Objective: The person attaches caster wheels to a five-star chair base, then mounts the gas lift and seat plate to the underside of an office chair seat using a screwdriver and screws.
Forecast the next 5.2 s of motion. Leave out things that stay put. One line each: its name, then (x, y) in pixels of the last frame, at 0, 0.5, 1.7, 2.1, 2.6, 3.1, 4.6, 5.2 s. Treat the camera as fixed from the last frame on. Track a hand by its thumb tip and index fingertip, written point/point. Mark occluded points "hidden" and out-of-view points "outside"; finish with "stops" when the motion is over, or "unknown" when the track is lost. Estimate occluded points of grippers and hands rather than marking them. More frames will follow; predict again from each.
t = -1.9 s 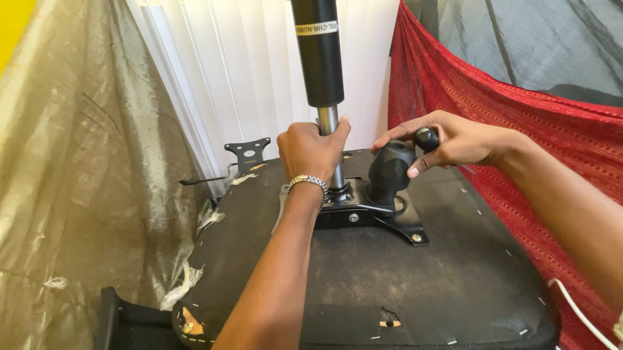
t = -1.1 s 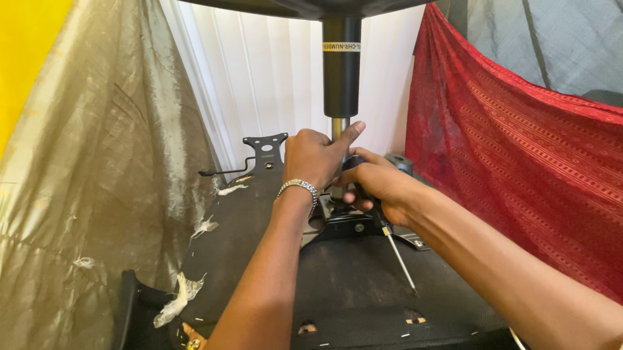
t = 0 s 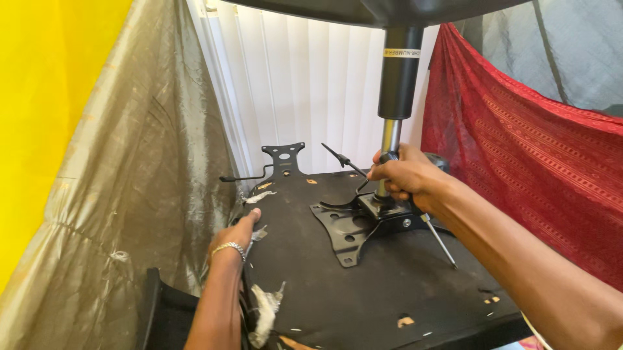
black office chair seat: (365, 267) (378, 262) (403, 268) (400, 262) (404, 273) (403, 287) stops
seat plate with gas lift and base: (386, 190) (395, 183) (400, 185) (403, 184) (408, 188) (390, 198) (395, 189) (403, 193)
black-handled screwdriver: (420, 209) (414, 201) (428, 205) (429, 203) (433, 208) (426, 218) (429, 188) (432, 189)
left hand: (257, 212)/(234, 235) (271, 222)/(260, 238) (276, 262)/(269, 269) (366, 215)/(333, 213) (379, 236)/(367, 244) (368, 247)/(356, 254) (357, 248)/(355, 244) (366, 249)/(365, 250)
right hand: (372, 176)/(378, 162) (377, 165)/(384, 164) (388, 172)/(392, 160) (393, 174)/(400, 159) (397, 179)/(404, 162) (380, 184)/(382, 169) (399, 204)/(410, 187) (401, 203)/(415, 185)

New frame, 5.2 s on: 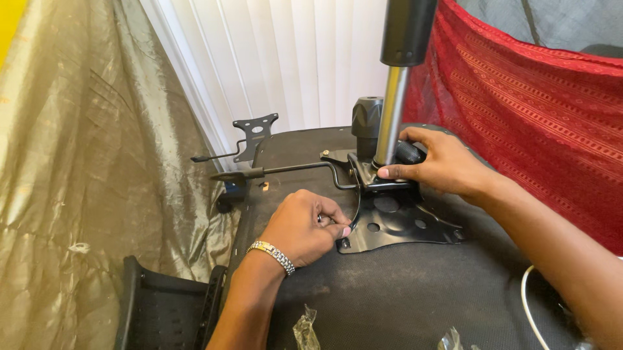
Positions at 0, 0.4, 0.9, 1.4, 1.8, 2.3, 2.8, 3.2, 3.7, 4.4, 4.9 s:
seat plate with gas lift and base: (383, 163) (378, 163) (372, 168) (374, 168) (373, 166) (327, 182) stops
black-handled screwdriver: (414, 156) (457, 179) (443, 190) (445, 187) (449, 184) (406, 188) (363, 162) (338, 205) (334, 204) (325, 208) (326, 211)
handful of silver screws: (322, 220) (319, 219) (312, 219) (317, 221) (317, 219) (287, 203) (301, 215) (300, 218) stops
left hand: (344, 229)/(344, 229) (338, 230)/(337, 229) (330, 230)/(331, 230) (335, 232)/(334, 233) (332, 230)/(330, 229) (302, 182)/(321, 190) (275, 189)/(318, 184) (266, 186)/(316, 185) (266, 190)/(312, 188) (276, 184)/(321, 186) (277, 183)/(322, 188)
right hand: (380, 174)/(395, 153) (396, 165)/(403, 167) (409, 213)/(419, 207) (415, 207)/(425, 205) (398, 187)/(416, 189) (357, 186)/(355, 188) (344, 173)/(348, 162) (321, 229)/(308, 206) (313, 228)/(309, 208) (304, 227)/(296, 211) (306, 233)/(297, 215)

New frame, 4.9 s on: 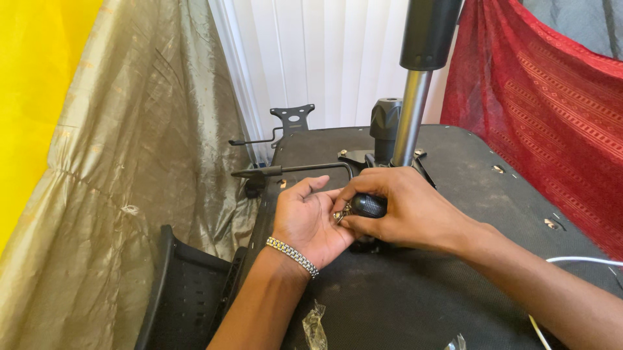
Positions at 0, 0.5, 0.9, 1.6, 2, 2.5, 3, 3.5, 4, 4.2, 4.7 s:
black-handled screwdriver: (371, 206) (392, 179) (393, 180) (389, 205) (387, 210) (392, 198) (396, 158) (401, 164) (401, 166) (402, 165) (419, 167)
handful of silver screws: (339, 215) (320, 218) hidden hidden hidden hidden hidden hidden hidden hidden (344, 185)
single silver screw: (347, 208) (354, 181) (359, 186) (359, 227) (359, 234) (357, 235) (359, 240) (337, 185) (327, 183) (324, 183) hidden
left hand: (323, 175)/(366, 185) (333, 183)/(344, 185) (350, 185)/(353, 190) (343, 224)/(342, 222) (345, 235)/(345, 230) (350, 232)/(347, 221) (355, 237)/(355, 228) (294, 196)/(291, 191) (331, 187)/(320, 191) (335, 179)/(335, 178) (332, 167)/(359, 145)
right hand: (350, 225)/(341, 207) (362, 191)/(362, 178) (362, 196)/(355, 178) (367, 236)/(362, 218) (368, 245)/(362, 228) (370, 228)/(356, 205) (421, 116)/(414, 75) (421, 120)/(416, 79) (423, 115)/(417, 82) (423, 116)/(418, 83) (446, 97)/(429, 77)

